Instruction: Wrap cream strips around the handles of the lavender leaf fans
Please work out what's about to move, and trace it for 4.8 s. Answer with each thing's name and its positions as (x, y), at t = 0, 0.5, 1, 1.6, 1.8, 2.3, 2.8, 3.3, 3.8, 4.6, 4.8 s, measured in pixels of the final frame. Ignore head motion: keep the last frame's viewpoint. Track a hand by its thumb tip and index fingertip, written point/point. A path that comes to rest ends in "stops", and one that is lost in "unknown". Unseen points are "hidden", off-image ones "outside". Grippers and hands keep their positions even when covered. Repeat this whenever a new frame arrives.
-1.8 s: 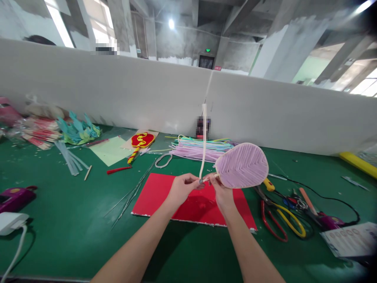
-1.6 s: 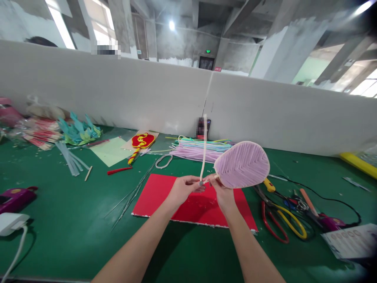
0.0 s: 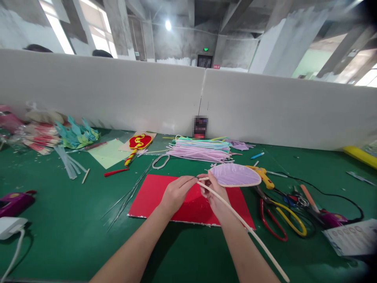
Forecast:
lavender leaf fan: (233, 175) (235, 174) (235, 174) (235, 175) (235, 174) (236, 176) (237, 176) (238, 177) (241, 177) stops
cream pipe cleaner strip: (242, 220) (247, 178) (250, 178) (233, 222) (236, 201) (240, 212) (245, 167) (246, 167) (213, 141) (225, 145) (226, 146)
left hand: (191, 188)/(198, 181) (193, 182)/(196, 182) (192, 181)/(190, 177) (195, 183)/(195, 174) (194, 182)/(194, 175) (194, 183)/(195, 180) (193, 181)/(194, 180) (191, 180)/(193, 180) (194, 180)/(193, 180) stops

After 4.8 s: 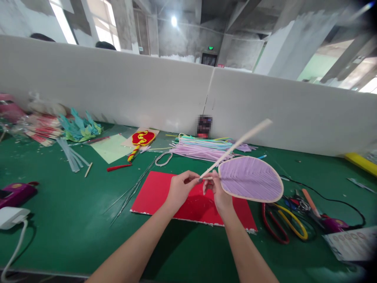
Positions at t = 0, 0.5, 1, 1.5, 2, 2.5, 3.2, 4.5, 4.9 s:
lavender leaf fan: (249, 178) (251, 182) (251, 180) (252, 178) (252, 178) (250, 176) (235, 162) (234, 173) (241, 173)
cream pipe cleaner strip: (234, 146) (253, 211) (216, 140) (202, 143) (207, 149) (205, 147) (198, 141) (252, 180) (217, 143)
left hand: (200, 180)/(200, 180) (200, 182)/(200, 177) (200, 179)/(201, 181) (202, 180)/(200, 178) (202, 182)/(200, 180) (203, 181)/(202, 188) (197, 174)/(198, 177) (198, 182)/(202, 180) (200, 180)/(201, 181)
right hand: (214, 173)/(205, 178) (214, 173)/(204, 179) (214, 173)/(203, 175) (214, 174)/(202, 173) (214, 176)/(201, 175) (213, 175)/(201, 174) (221, 170)/(217, 173) (215, 172)/(212, 180) (217, 172)/(210, 180)

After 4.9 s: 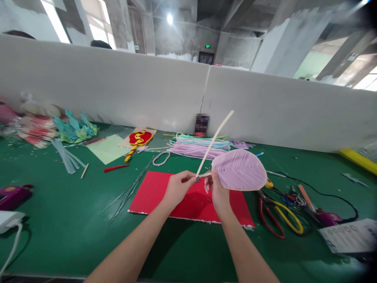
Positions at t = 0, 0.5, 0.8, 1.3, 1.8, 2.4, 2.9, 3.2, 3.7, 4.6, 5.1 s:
lavender leaf fan: (237, 171) (241, 170) (236, 166) (224, 161) (228, 166) (222, 160) (221, 161) (226, 166) (229, 172) (230, 168) (226, 157)
cream pipe cleaner strip: (213, 141) (202, 152) (200, 145) (205, 135) (216, 137) (195, 137) (197, 136) (240, 161) (249, 174) (231, 151) (186, 154)
left hand: (197, 179)/(198, 179) (196, 182)/(193, 182) (197, 178)/(194, 179) (189, 175)/(192, 175) (191, 178)/(195, 177) (190, 174)/(190, 174) (189, 175)/(191, 173) (192, 181)/(198, 179) (194, 184)/(202, 182) (193, 180)/(198, 177) (195, 178)/(195, 176)
right hand: (213, 170)/(207, 179) (212, 172)/(205, 183) (212, 171)/(206, 175) (210, 169)/(199, 170) (207, 172)/(200, 171) (197, 180)/(195, 168) (198, 178)/(192, 172) (211, 171)/(202, 178) (212, 172)/(204, 177) (208, 173)/(202, 170) (199, 176)/(195, 170)

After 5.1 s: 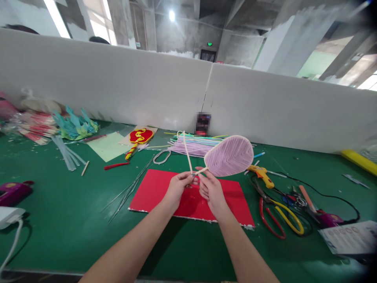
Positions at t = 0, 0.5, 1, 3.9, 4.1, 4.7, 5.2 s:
lavender leaf fan: (228, 156) (221, 148) (228, 163) (239, 167) (239, 167) (229, 154) (239, 169)
cream pipe cleaner strip: (187, 153) (183, 151) (194, 135) (197, 164) (202, 167) (181, 146) (204, 150)
left hand: (196, 177)/(196, 175) (191, 175)/(192, 172) (193, 175)/(196, 172) (195, 182)/(197, 191) (195, 184)/(195, 189) (196, 174)/(197, 183) (200, 183)/(204, 187)
right hand: (200, 175)/(196, 169) (199, 178)/(199, 164) (203, 173)/(196, 174) (210, 174)/(205, 181) (210, 175)/(206, 185) (205, 174)/(203, 178) (216, 170)/(209, 179)

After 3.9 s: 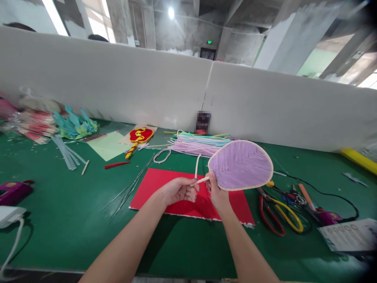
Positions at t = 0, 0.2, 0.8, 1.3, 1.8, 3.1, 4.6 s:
lavender leaf fan: (239, 166) (239, 166) (229, 153) (239, 168) (238, 166) (233, 169) (234, 163)
cream pipe cleaner strip: (197, 164) (202, 166) (181, 145) (204, 149) (190, 153) (222, 151) (202, 173)
left hand: (196, 181)/(197, 190) (195, 183)/(195, 188) (196, 173)/(197, 182) (201, 182)/(204, 186) (202, 180)/(205, 187) (197, 180)/(199, 179) (201, 188)/(203, 189)
right hand: (210, 173)/(205, 180) (210, 174)/(206, 184) (206, 172)/(203, 177) (216, 169)/(209, 178) (214, 170)/(209, 180) (210, 170)/(203, 173) (216, 176)/(208, 185)

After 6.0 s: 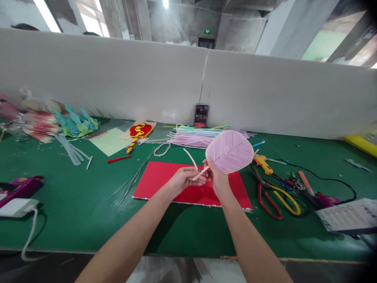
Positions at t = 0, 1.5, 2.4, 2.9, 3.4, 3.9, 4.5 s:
lavender leaf fan: (229, 153) (229, 152) (226, 149) (226, 147) (221, 146) (224, 151) (227, 148)
cream pipe cleaner strip: (191, 158) (180, 145) (203, 159) (202, 152) (198, 139) (193, 151) (197, 158)

